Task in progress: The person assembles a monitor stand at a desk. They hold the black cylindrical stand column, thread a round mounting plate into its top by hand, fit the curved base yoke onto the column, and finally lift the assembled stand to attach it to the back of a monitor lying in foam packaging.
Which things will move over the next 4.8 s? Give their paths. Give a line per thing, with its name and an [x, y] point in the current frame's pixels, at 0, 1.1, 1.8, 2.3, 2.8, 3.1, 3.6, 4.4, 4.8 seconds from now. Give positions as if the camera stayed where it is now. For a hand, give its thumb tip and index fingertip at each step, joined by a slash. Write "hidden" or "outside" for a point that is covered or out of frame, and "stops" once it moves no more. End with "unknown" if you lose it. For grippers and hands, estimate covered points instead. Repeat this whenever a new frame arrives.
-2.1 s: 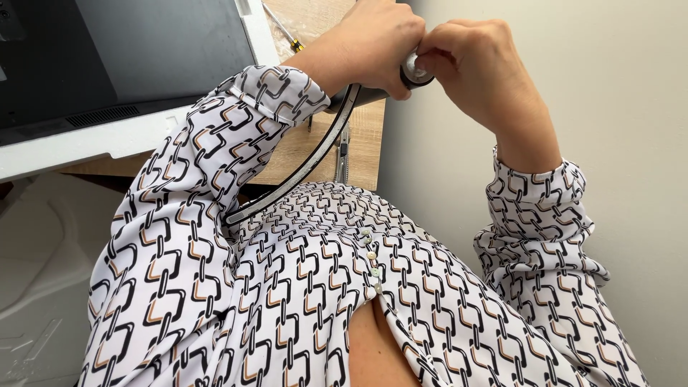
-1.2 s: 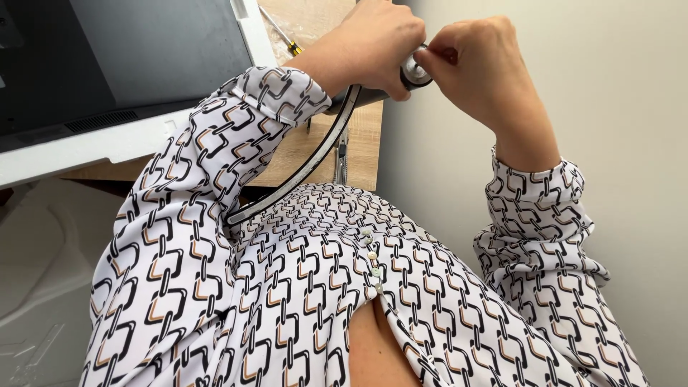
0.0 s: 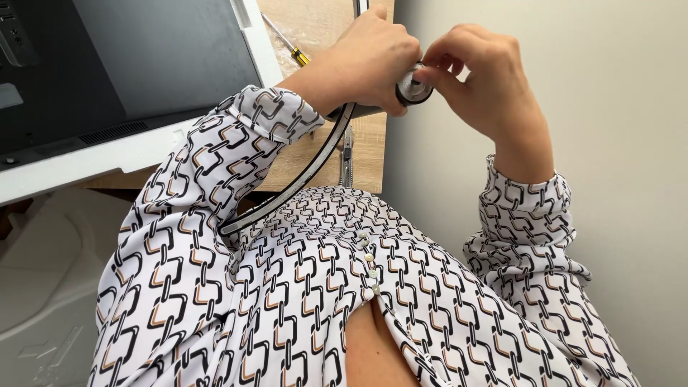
curved stand base: [345, 116] [350, 116] [346, 118] [344, 121] [344, 121] [339, 120] [339, 119] [331, 119] [337, 120]
left hand: [393, 111]/[391, 74] [395, 112]/[392, 82] [396, 116]/[395, 84] stops
right hand: [417, 74]/[433, 65] [419, 84]/[421, 78] [427, 86]/[423, 78] [414, 86]/[421, 87] [415, 88]/[418, 79] [411, 94]/[413, 80] [415, 82]/[415, 78] [412, 90]/[409, 82] [413, 83]/[417, 72]

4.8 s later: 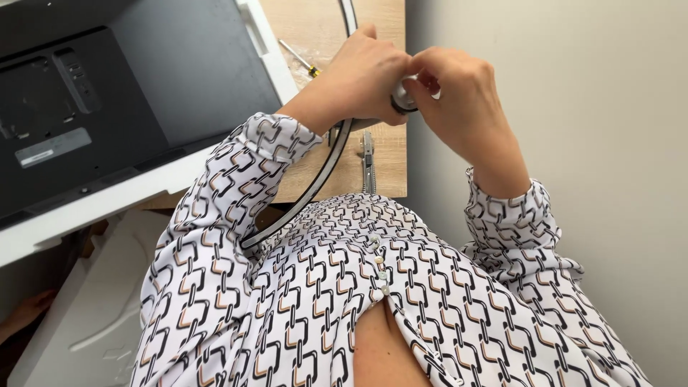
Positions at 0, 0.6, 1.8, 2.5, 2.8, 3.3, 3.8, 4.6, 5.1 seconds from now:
black cylindrical stand column: [393, 106] [395, 105] [395, 108] [397, 104] [379, 78] [354, 101] [331, 125] [339, 136] [341, 130]
curved stand base: [344, 128] [346, 128] [342, 130] [347, 131] [319, 122] [276, 145] [254, 163] [261, 172] [258, 174]
small black screw: hidden hidden hidden hidden [382, 59] [335, 82] [322, 93] [300, 113] hidden
left hand: [397, 119]/[393, 89] [395, 115]/[393, 89] [393, 116]/[387, 89] [393, 114]/[389, 87] [391, 100]/[371, 61] [348, 133]/[342, 52] [284, 111]/[268, 105] [298, 125]/[296, 97] [315, 93]/[297, 100]
right hand: [409, 83]/[412, 71] [412, 99]/[408, 94] [408, 83]/[410, 67] [412, 77]/[425, 59] [389, 109]/[429, 28] [342, 131]/[339, 103] [322, 152]/[317, 126] [328, 160]/[324, 131] [330, 158]/[333, 135]

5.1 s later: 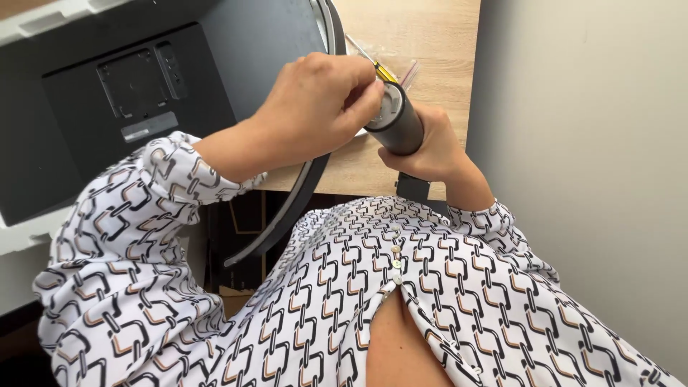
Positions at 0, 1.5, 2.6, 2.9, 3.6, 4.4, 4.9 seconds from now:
black cylindrical stand column: [399, 127] [399, 140] [413, 145] [410, 151] [407, 144] [409, 133] [409, 135]
curved stand base: [316, 163] [315, 173] [334, 161] [335, 159] [328, 167] [323, 156] [332, 139]
left hand: [381, 91]/[363, 98] [399, 124]/[373, 113] [406, 133]/[420, 121] [406, 144]/[422, 123] [402, 131]/[394, 106] [394, 126]/[393, 103] [389, 97]/[358, 107]
right hand: [385, 153]/[390, 131] [381, 159]/[386, 132] [392, 165]/[395, 137] [390, 171]/[396, 147] [389, 166]/[391, 136] [391, 150]/[397, 123] [390, 152]/[395, 125]

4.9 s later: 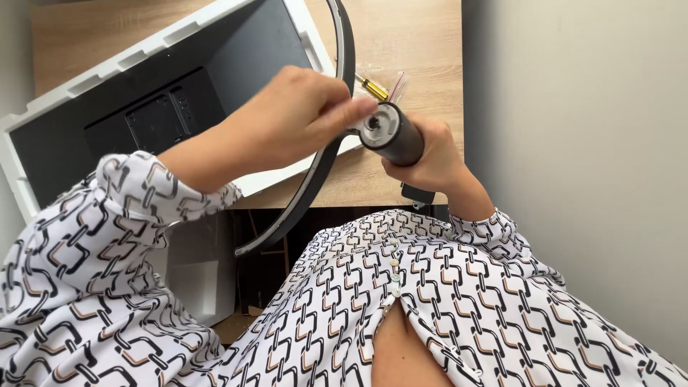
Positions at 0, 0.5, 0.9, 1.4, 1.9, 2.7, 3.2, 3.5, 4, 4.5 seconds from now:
black cylindrical stand column: [401, 142] [398, 142] [394, 141] [393, 139] [394, 140] [394, 141] [392, 139] [390, 141] [384, 146] [391, 141]
curved stand base: [328, 153] [320, 164] [317, 163] [316, 156] [320, 155] [317, 164] [309, 172] [309, 164] [306, 165] [301, 181]
small black screw: [373, 124] [372, 125] hidden hidden hidden hidden hidden hidden hidden [360, 129]
left hand: [364, 108]/[339, 120] [354, 111]/[346, 102] [346, 128]/[344, 124] [366, 125]/[334, 137] [359, 129]/[324, 133] [346, 132]/[342, 127] [370, 120]/[337, 162] [364, 121]/[339, 154] [349, 142]/[329, 150] [355, 121]/[336, 154]

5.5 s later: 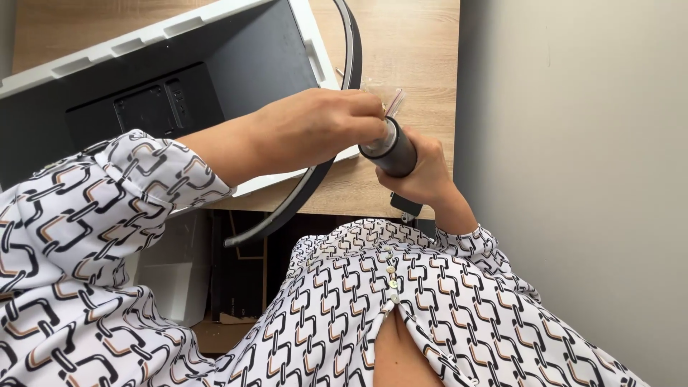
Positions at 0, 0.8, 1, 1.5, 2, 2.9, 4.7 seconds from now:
black cylindrical stand column: [396, 154] [398, 153] [398, 153] [396, 153] [398, 153] [398, 155] [336, 161]
left hand: [361, 136]/[379, 132] [381, 131]/[367, 122] [380, 124]/[375, 109] [374, 140]/[361, 128] [367, 139]/[379, 130] [381, 138]/[382, 118] [347, 183]/[353, 172]
right hand: [379, 167]/[383, 140] [378, 169]/[385, 144] [379, 168]/[386, 146] [378, 168]/[384, 147] [379, 169]/[387, 150] [378, 169]/[384, 145] [414, 304]/[414, 273]

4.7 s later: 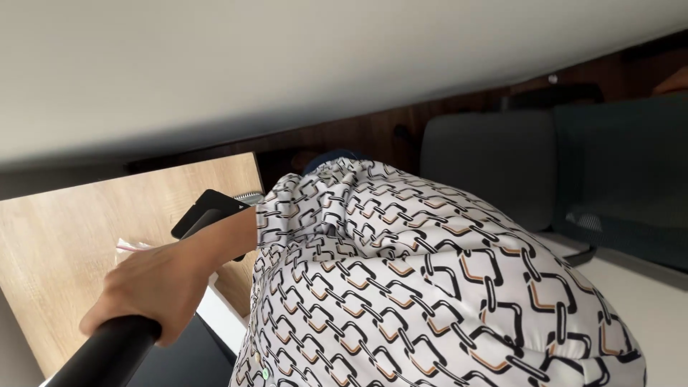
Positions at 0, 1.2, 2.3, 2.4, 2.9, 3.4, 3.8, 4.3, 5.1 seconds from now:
black cylindrical stand column: [134, 322] outside [138, 325] [127, 319] [129, 326] [127, 334] [131, 332] [122, 335] [121, 349]
left hand: [179, 295]/[166, 285] outside outside outside outside outside outside outside outside
right hand: [334, 257]/[307, 242] outside [151, 341]/[123, 340] [144, 336]/[126, 334] [143, 344]/[98, 343] [146, 351]/[90, 353] [152, 348]/[91, 353] [140, 354]/[81, 356] [140, 365]/[82, 370]

